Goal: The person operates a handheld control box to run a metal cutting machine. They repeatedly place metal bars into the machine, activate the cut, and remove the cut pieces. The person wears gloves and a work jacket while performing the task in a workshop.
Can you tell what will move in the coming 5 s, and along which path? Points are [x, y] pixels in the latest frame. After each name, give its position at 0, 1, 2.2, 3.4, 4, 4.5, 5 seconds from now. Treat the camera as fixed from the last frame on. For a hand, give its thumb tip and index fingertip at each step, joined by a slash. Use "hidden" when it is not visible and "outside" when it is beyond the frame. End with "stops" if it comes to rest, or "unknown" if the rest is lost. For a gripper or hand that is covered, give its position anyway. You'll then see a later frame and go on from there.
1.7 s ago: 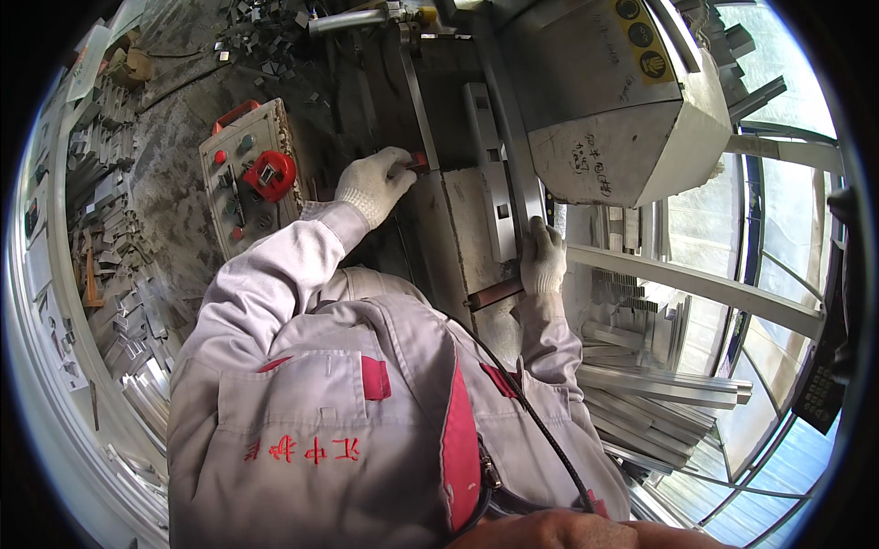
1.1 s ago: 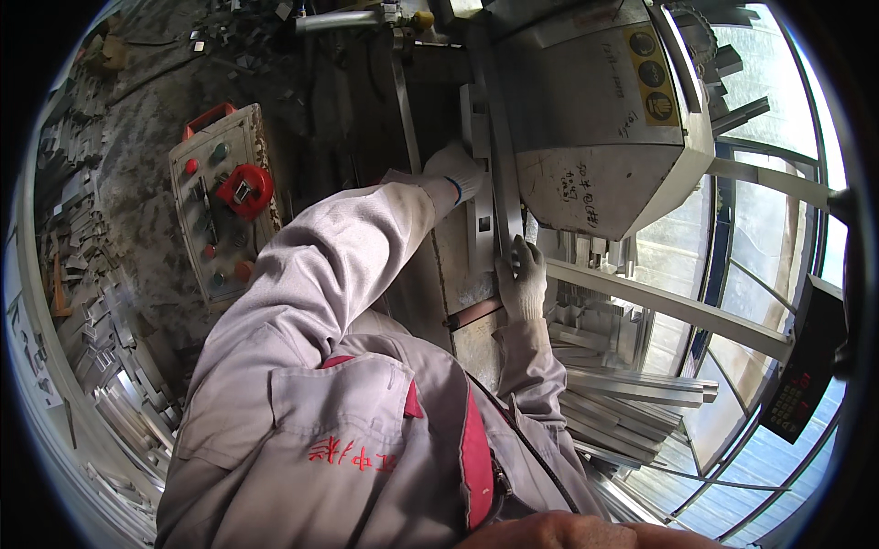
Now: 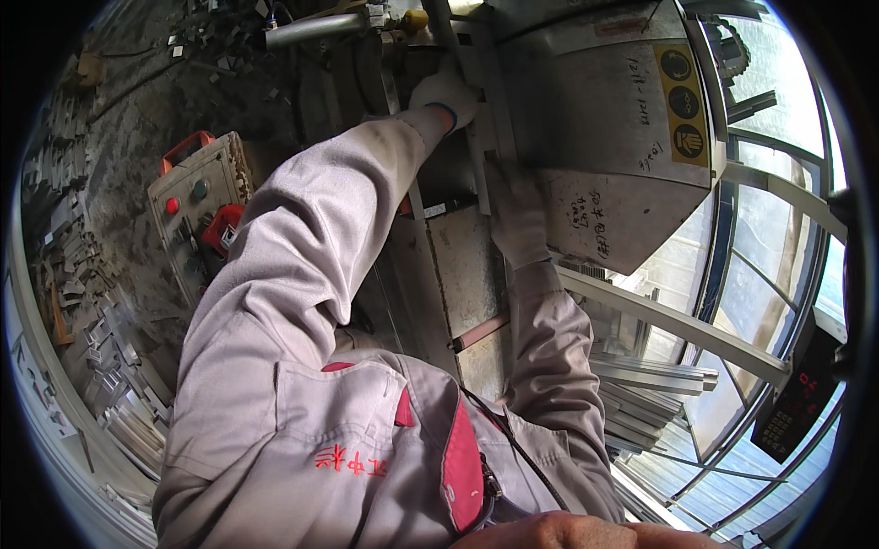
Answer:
left hand: [464, 90]/[454, 66] [486, 130]/[456, 93] [188, 229]/[179, 228] [215, 291]/[214, 296] [196, 275]/[200, 284] [198, 284]/[198, 301] [190, 284]/[196, 299]
right hand: [495, 202]/[492, 162] [498, 197]/[492, 158] [499, 191]/[490, 155] [491, 192]/[486, 172] [482, 185]/[484, 167] [481, 186]/[480, 172] [481, 195]/[482, 178]

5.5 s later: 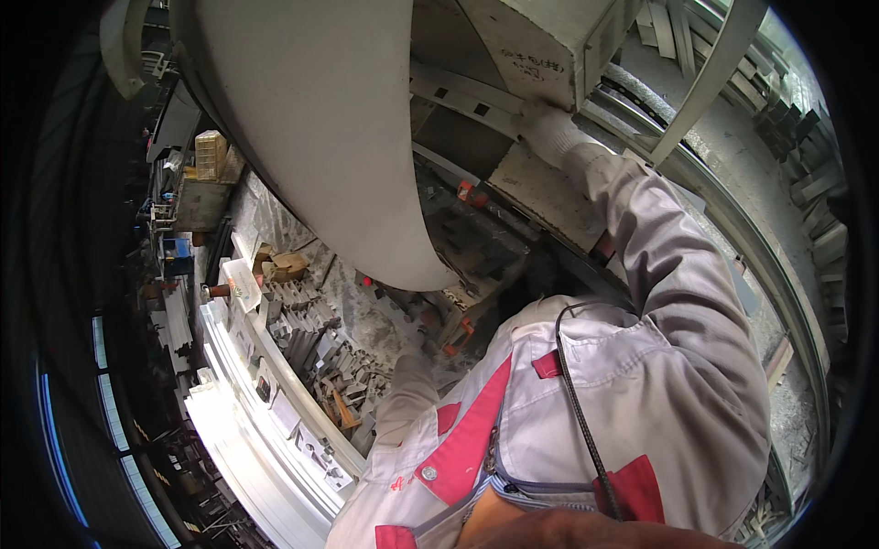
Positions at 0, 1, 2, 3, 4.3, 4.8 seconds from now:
short metal bar with square holes: [457, 100] [458, 99] [459, 101] [463, 100] [546, 167] [554, 168]
right hand: [531, 132]/[520, 123] [529, 132]/[518, 122] [523, 129]/[520, 122] [531, 132]/[521, 122] [611, 219]/[602, 208] [623, 217]/[613, 210]

